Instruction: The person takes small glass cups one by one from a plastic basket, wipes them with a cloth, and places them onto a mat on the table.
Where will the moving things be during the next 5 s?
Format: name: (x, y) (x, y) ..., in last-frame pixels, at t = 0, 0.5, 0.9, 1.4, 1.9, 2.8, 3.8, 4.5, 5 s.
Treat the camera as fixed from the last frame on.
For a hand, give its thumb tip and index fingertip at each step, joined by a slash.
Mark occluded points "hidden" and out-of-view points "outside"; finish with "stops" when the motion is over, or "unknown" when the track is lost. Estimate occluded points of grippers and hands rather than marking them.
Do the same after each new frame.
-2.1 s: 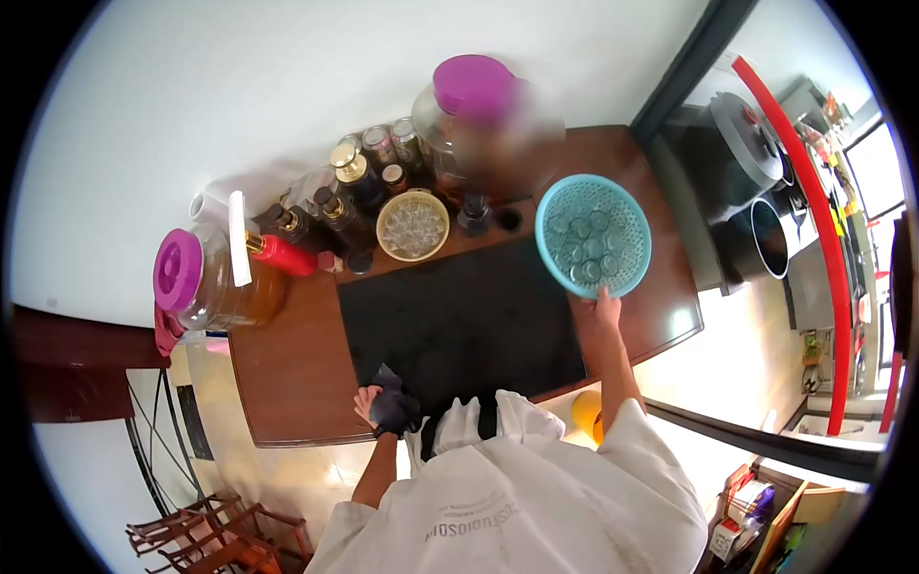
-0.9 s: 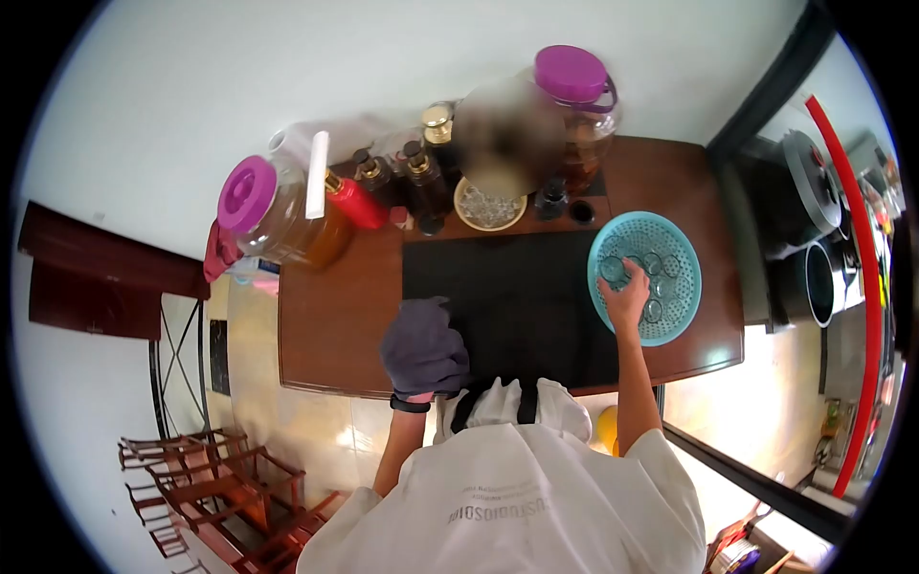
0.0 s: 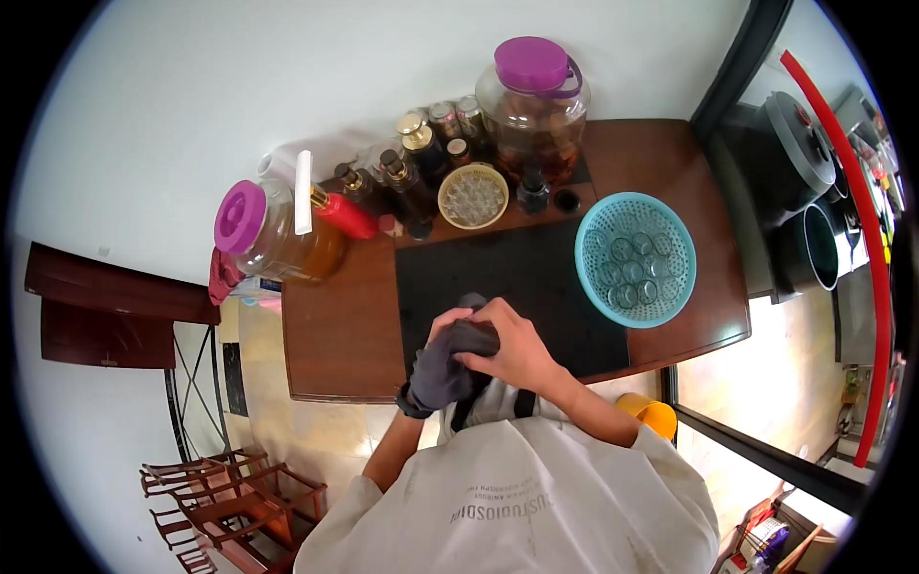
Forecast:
dark gray cloth: (445, 364) (426, 360) (447, 352) (438, 355) (439, 355) (437, 353) (433, 343) (443, 345) (442, 340)
left hand: (486, 364)/(469, 328) (480, 366)/(460, 328) (464, 340)/(458, 312) (473, 342)/(458, 312) (461, 330)/(454, 300) (457, 324)/(455, 298) (454, 314)/(446, 292) (455, 319)/(440, 300) (445, 311)/(432, 292)
right hand: (465, 358)/(476, 320) (473, 367)/(482, 316) (466, 366)/(488, 325) (466, 364)/(486, 326) (467, 362)/(488, 323) (463, 364)/(476, 318) (472, 354)/(468, 319) (478, 327)/(482, 326) (472, 350)/(485, 312)

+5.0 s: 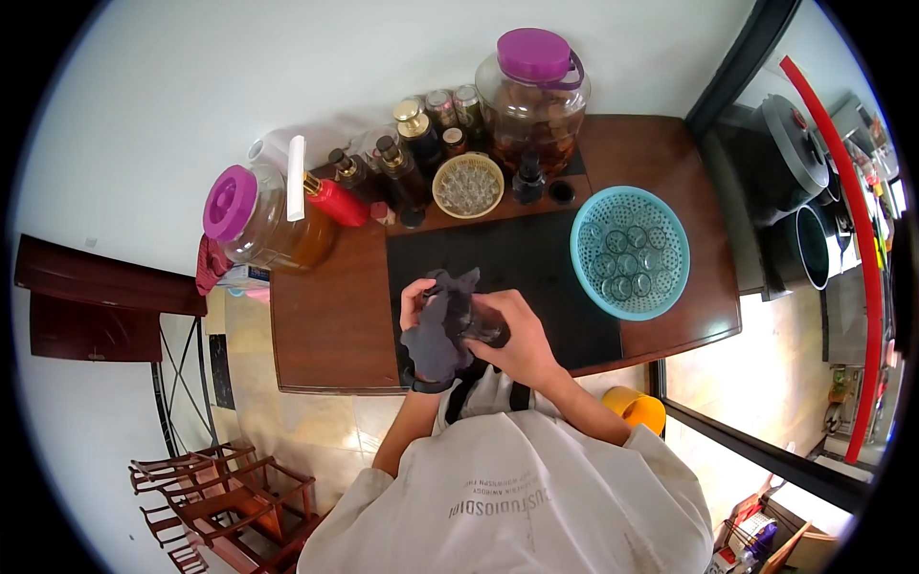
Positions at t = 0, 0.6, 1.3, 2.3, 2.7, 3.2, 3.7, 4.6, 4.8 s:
dark gray cloth: (441, 329) (445, 338) (442, 332) (449, 330) (436, 336) (408, 345) (420, 352) (432, 349) (421, 355)
small clear glass cup: (482, 324) (477, 329) (475, 320) (478, 330) (463, 341) (547, 307) (516, 257) (509, 255) (509, 255)
left hand: (444, 300)/(431, 279) (457, 302)/(458, 292) (443, 299)/(447, 277) (450, 310)/(439, 294) (438, 313)/(429, 304) (400, 324)/(393, 311) (387, 336)/(387, 322) (401, 328)/(406, 315) (401, 335)/(400, 321)
right hand: (471, 340)/(485, 300) (476, 343)/(477, 306) (472, 341)/(488, 306) (464, 349)/(475, 311) (480, 328)/(471, 333) (542, 322)/(553, 289) (510, 270)/(508, 239) (597, 276)/(600, 272) (600, 272)/(603, 268)

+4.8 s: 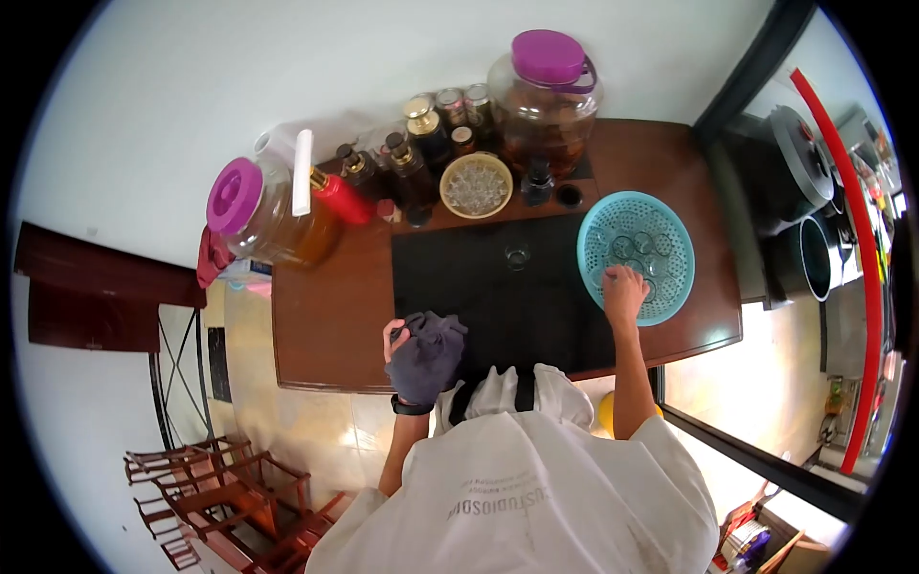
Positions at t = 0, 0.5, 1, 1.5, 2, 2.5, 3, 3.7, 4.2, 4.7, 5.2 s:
dark gray cloth: (427, 356) (435, 348) (451, 365) (442, 355) (460, 364) (458, 363) (452, 365) (461, 369) (454, 366) (448, 365) (442, 363)
small clear glass cup: (617, 283) (560, 293) (483, 352) (475, 340) (485, 334) (492, 333) (487, 335) (492, 345) (483, 343) (487, 343) (472, 344)
left hand: (406, 334)/(406, 321) (449, 335)/(434, 309) (464, 335)/(463, 317) (436, 317)/(443, 299) (470, 332)/(464, 294) (472, 330)/(471, 304) (469, 328)/(462, 301) (479, 338)/(469, 306) (474, 340)/(463, 309) (467, 336)/(454, 309) (455, 334)/(443, 308)
right hand: (606, 277)/(609, 273) (579, 271)/(569, 265) (470, 330)/(476, 295) (473, 349)/(477, 315) (503, 316)/(498, 302) (507, 333)/(514, 305) (500, 342)/(507, 313) (494, 352)/(499, 328) (483, 354)/(491, 312) (480, 363)/(488, 314) (482, 353)/(487, 327)

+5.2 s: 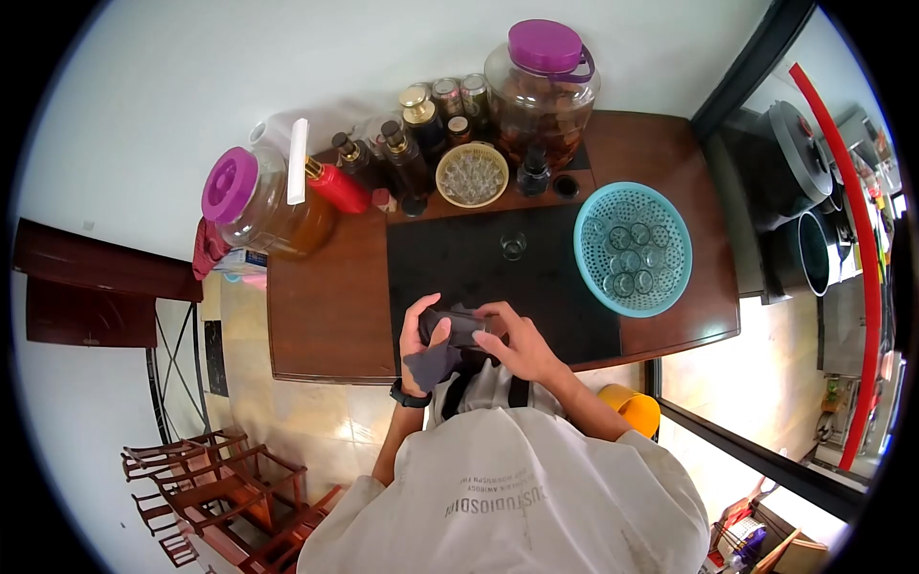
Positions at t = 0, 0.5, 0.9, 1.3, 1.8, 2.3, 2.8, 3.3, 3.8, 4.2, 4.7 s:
dark gray cloth: (435, 352) (445, 339) (438, 339) (430, 327) (437, 337) (452, 349) (430, 338) (441, 333) (440, 338) (429, 334) (454, 327)
left hand: (449, 322)/(436, 296) (456, 320)/(436, 284) (451, 308)/(444, 289) (414, 317)/(403, 280) (394, 314)/(418, 288) (448, 308)/(450, 296) (428, 305)/(420, 301) (443, 315)/(427, 309) (438, 302)/(426, 304) (423, 312)/(412, 312) (440, 324)/(443, 294)
right hand: (476, 342)/(482, 315) (482, 334)/(482, 321) (471, 353)/(471, 317) (478, 337)/(472, 319) (466, 346)/(473, 309) (468, 343)/(477, 301) (470, 353)/(466, 320) (471, 340)/(469, 331) (477, 350)/(461, 324) (459, 356)/(463, 327) (487, 326)/(466, 350)

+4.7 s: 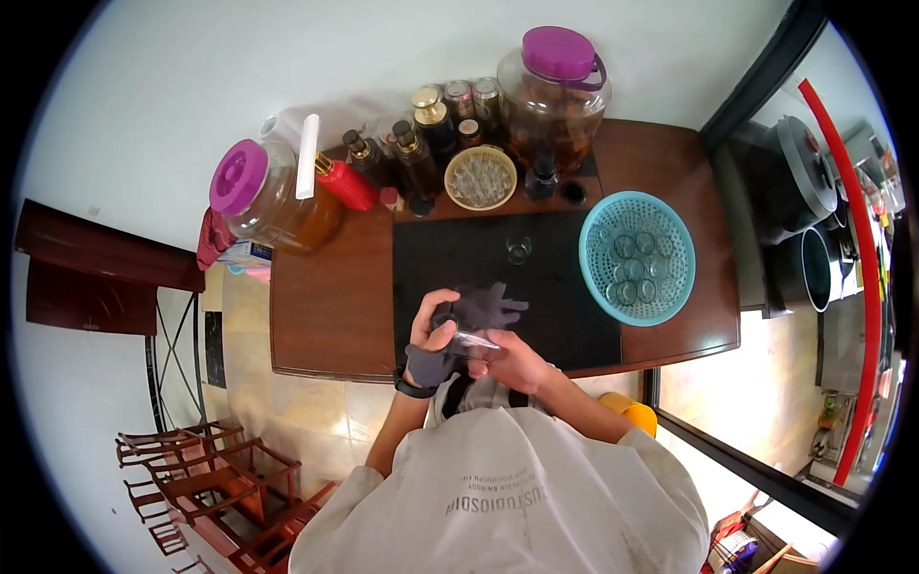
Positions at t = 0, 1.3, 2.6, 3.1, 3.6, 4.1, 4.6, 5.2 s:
dark gray cloth: (458, 327) (466, 326) (453, 298) (433, 316) (436, 331) (394, 348) (346, 333) (309, 324)
small clear glass cup: (475, 346) (482, 347) (433, 329) (446, 336) (549, 267) (544, 255) stops
small clear glass cup: (625, 247) (625, 247) (625, 247) (625, 247) (625, 247) (625, 247) (622, 243) (595, 234)
left hand: (445, 324)/(449, 294) (460, 321)/(469, 306) (423, 314)/(432, 288) (434, 334)/(457, 316) (431, 319)/(454, 301) (353, 339)/(361, 304) (375, 386)/(366, 333) (285, 348)/(288, 308)
right hand: (491, 328)/(469, 351) (487, 325)/(472, 347) (466, 338)/(434, 325) (454, 360)/(447, 320) (550, 282)/(552, 251) (543, 264)/(543, 238) (602, 251)/(607, 222) (576, 246)/(601, 214)

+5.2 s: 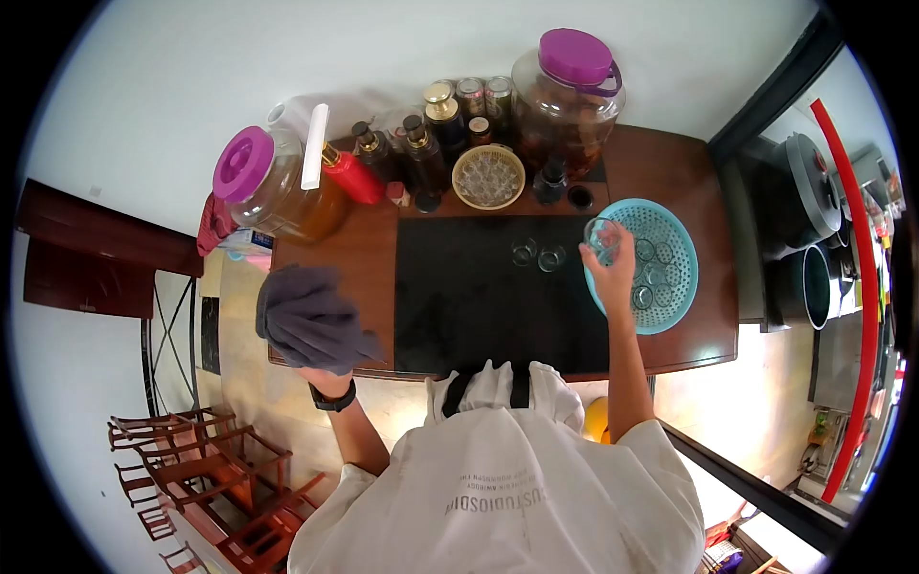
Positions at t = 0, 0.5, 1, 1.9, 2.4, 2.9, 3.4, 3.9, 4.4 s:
dark gray cloth: (312, 319) (363, 324) (429, 338) (386, 328) (375, 353) (395, 351) (454, 311) (435, 315) (445, 303)
small clear glass cup: (603, 241) (496, 308) (477, 339) (480, 323) (496, 335) (522, 351) (519, 348) (506, 324) (496, 325)
left hand: (286, 342)/(290, 301) (409, 315)/(392, 265) (445, 348)/(445, 312) (400, 335)/(405, 303) (381, 352)/(393, 319) (423, 356)/(430, 317) (461, 365)/(479, 333) (462, 346)/(472, 327) (471, 332)/(477, 316)
right hand: (583, 251)/(609, 221) (476, 333)/(494, 274) (455, 357)/(483, 303) (483, 338)/(500, 286) (503, 346)/(503, 287) (509, 379)/(535, 303) (479, 371)/(513, 316) (480, 330)/(490, 295) (501, 301)/(487, 303)

